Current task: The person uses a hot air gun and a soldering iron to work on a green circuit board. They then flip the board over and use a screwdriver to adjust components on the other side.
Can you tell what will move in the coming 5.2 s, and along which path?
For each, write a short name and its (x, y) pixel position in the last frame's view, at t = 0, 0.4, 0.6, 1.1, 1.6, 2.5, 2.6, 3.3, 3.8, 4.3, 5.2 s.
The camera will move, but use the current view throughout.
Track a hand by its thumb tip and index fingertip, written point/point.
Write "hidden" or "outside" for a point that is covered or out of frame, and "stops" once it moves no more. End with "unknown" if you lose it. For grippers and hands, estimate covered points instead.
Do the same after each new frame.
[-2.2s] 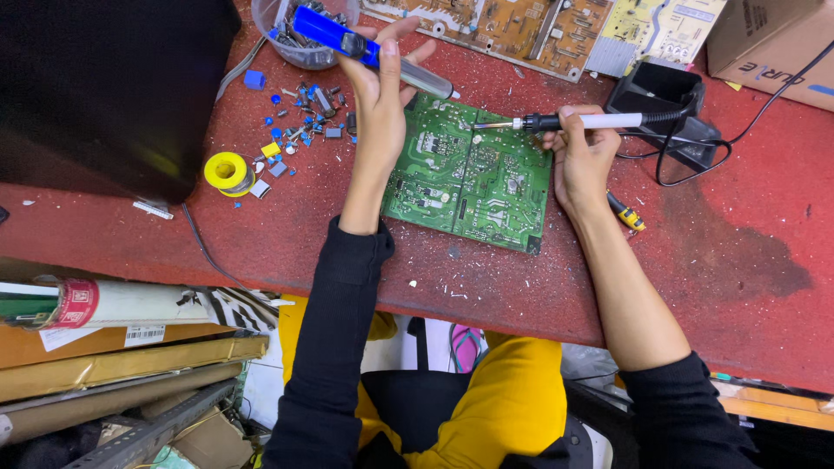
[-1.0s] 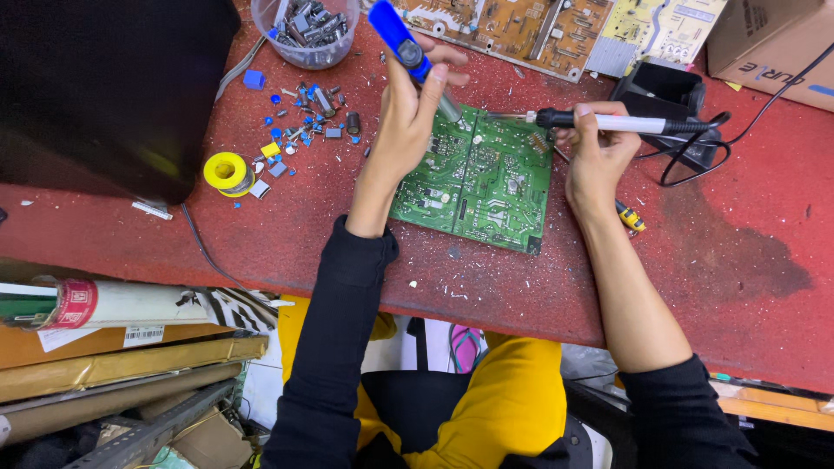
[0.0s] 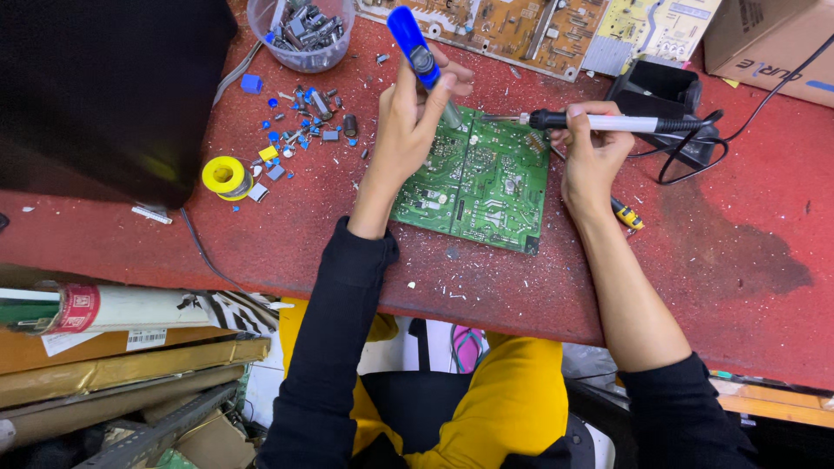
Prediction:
blue and silver desoldering pump: (426, 70) (400, 63) (353, 67) (345, 70) (368, 45) (411, 48) (409, 47) (404, 53) stops
white and black soldering iron: (589, 122) (580, 124) (576, 123) stops
left hand: (447, 78)/(447, 66) (419, 64)/(423, 49) (336, 48)/(361, 61) (301, 42)/(342, 71) (371, 37)/(371, 17) (423, 45)/(416, 29) (420, 46)/(414, 27) (416, 51)/(410, 32) stops
right hand: (573, 105)/(577, 113) (566, 107)/(569, 114) (560, 110)/(565, 117) (562, 107)/(568, 113) (561, 109)/(561, 110) stops

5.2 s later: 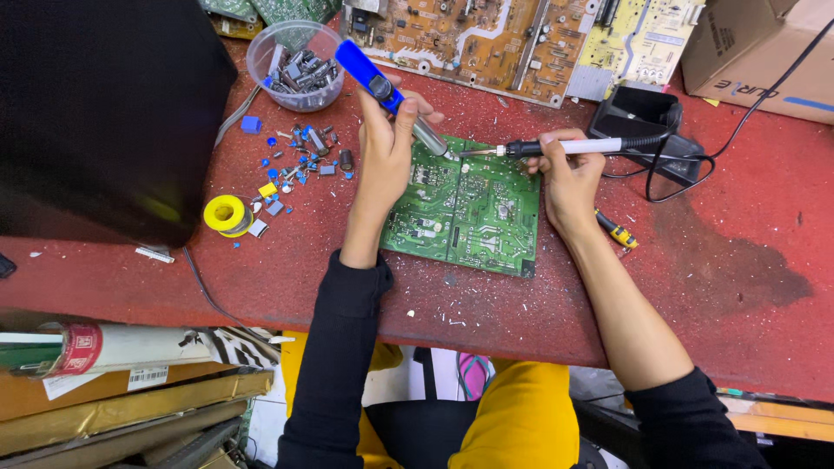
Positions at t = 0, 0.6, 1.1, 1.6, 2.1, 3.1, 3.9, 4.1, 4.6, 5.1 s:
blue and silver desoldering pump: (395, 102) (399, 103) (381, 102) (381, 112) (376, 117) (382, 112) stops
left hand: (406, 100)/(399, 82) (411, 100)/(404, 86) (393, 98)/(392, 85) (348, 88)/(394, 95) (334, 93)/(378, 92) (352, 94)/(380, 92) stops

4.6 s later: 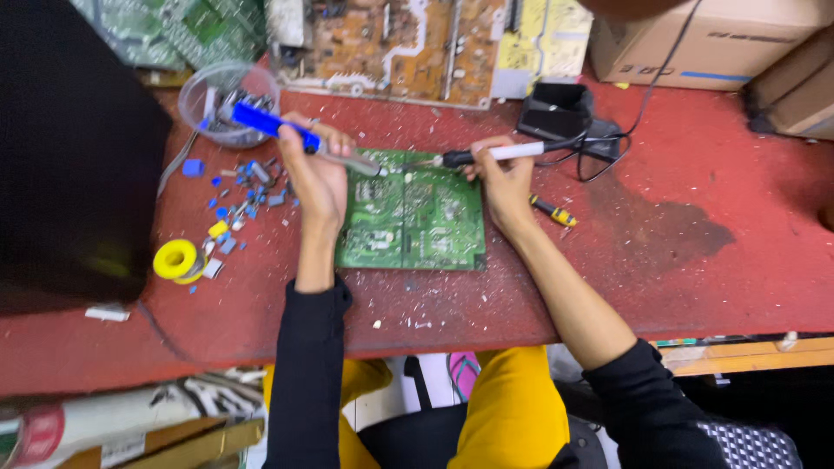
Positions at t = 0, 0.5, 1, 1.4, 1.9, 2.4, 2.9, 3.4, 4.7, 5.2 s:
blue and silver desoldering pump: (309, 142) (311, 141) (315, 141) (313, 140) (318, 138) (322, 139) (331, 134) (330, 135) (272, 130) (303, 138)
white and black soldering iron: (489, 154) (488, 150) (489, 150) (490, 150) (489, 149) (489, 148) (487, 149) (505, 140) (490, 145) (492, 145)
left hand: (279, 131)/(306, 125) (281, 129)/(305, 123) (284, 128)/(309, 124) (280, 129)/(307, 123) (289, 132)/(322, 121) (295, 129)/(320, 122) (317, 129)/(331, 113) (343, 130)/(336, 116) (290, 132)/(288, 117) (304, 155)/(320, 142)
right hand: (475, 149)/(474, 147) (474, 145)/(472, 142) (475, 143)/(473, 141) (475, 144)/(473, 143) (475, 143)/(473, 143) (474, 143)/(472, 142) (471, 144)/(469, 145) (493, 134)/(490, 134) (476, 138)/(474, 140) (476, 139)/(475, 139)

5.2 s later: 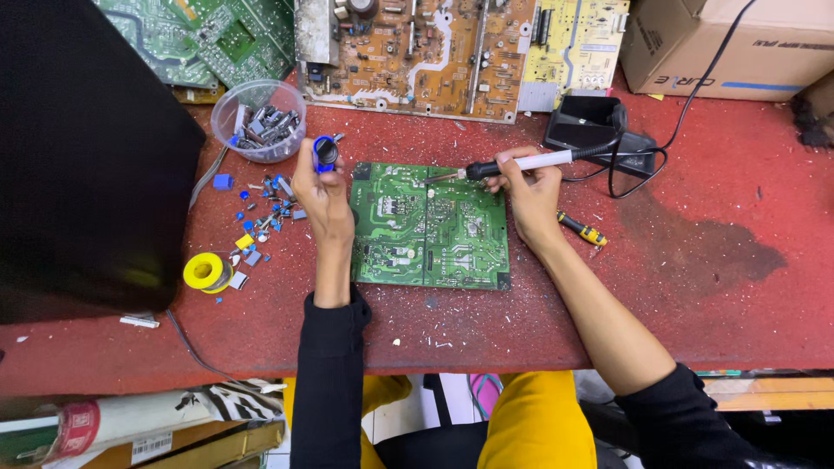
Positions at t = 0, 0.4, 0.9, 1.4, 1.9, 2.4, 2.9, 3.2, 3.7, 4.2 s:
blue and silver desoldering pump: (325, 158) (324, 159) (317, 160) (313, 163) (298, 159) (323, 151) (338, 143) stops
left hand: (325, 176)/(342, 161) (336, 157)/(300, 151) (346, 147)/(307, 143) (349, 170)/(335, 165) (302, 162)/(286, 167) (335, 152)/(324, 128) (348, 145)/(336, 124) stops

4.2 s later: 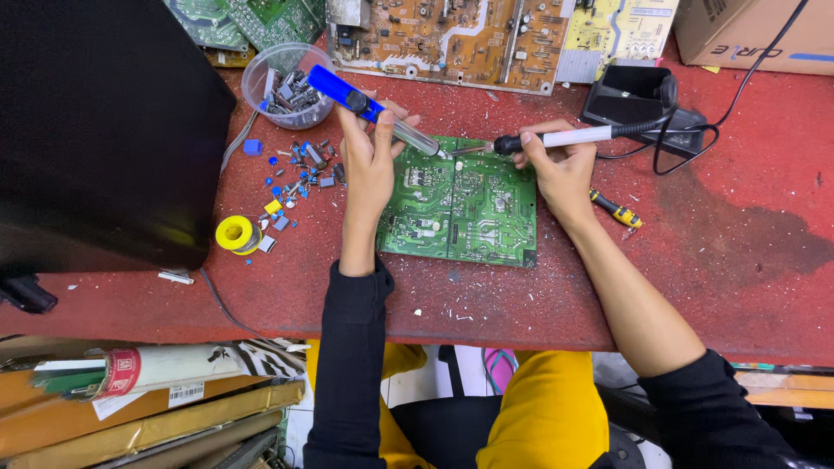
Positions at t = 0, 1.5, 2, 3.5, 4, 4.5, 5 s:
blue and silver desoldering pump: (374, 112) (404, 111) (336, 130) (355, 115) (367, 116) stops
left hand: (385, 113)/(373, 93) (420, 120)/(418, 103) (265, 144)/(337, 123) (365, 112)/(356, 100) (383, 112)/(371, 102) stops
right hand: (522, 134)/(523, 132) (543, 124)/(537, 124) (538, 125)/(531, 127) (523, 134)/(520, 138) stops

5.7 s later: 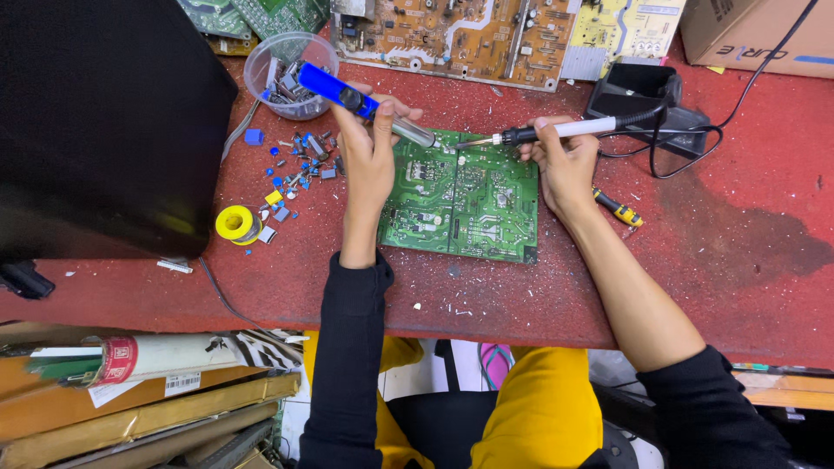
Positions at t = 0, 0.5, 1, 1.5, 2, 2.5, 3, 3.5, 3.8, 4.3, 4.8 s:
blue and silver desoldering pump: (367, 108) (373, 109) (374, 107) (381, 109) (400, 111) (413, 104) (338, 107) (323, 110) (329, 102) (341, 101) (341, 96)
left hand: (383, 102)/(372, 93) (387, 105)/(377, 93) (385, 106)/(383, 93) (394, 108)/(389, 95) (412, 113)/(409, 100) (432, 118)/(433, 104) (351, 128)/(354, 110) (314, 119)/(295, 125) (342, 109)/(319, 94) (360, 106)/(348, 89) (360, 105)/(348, 84)

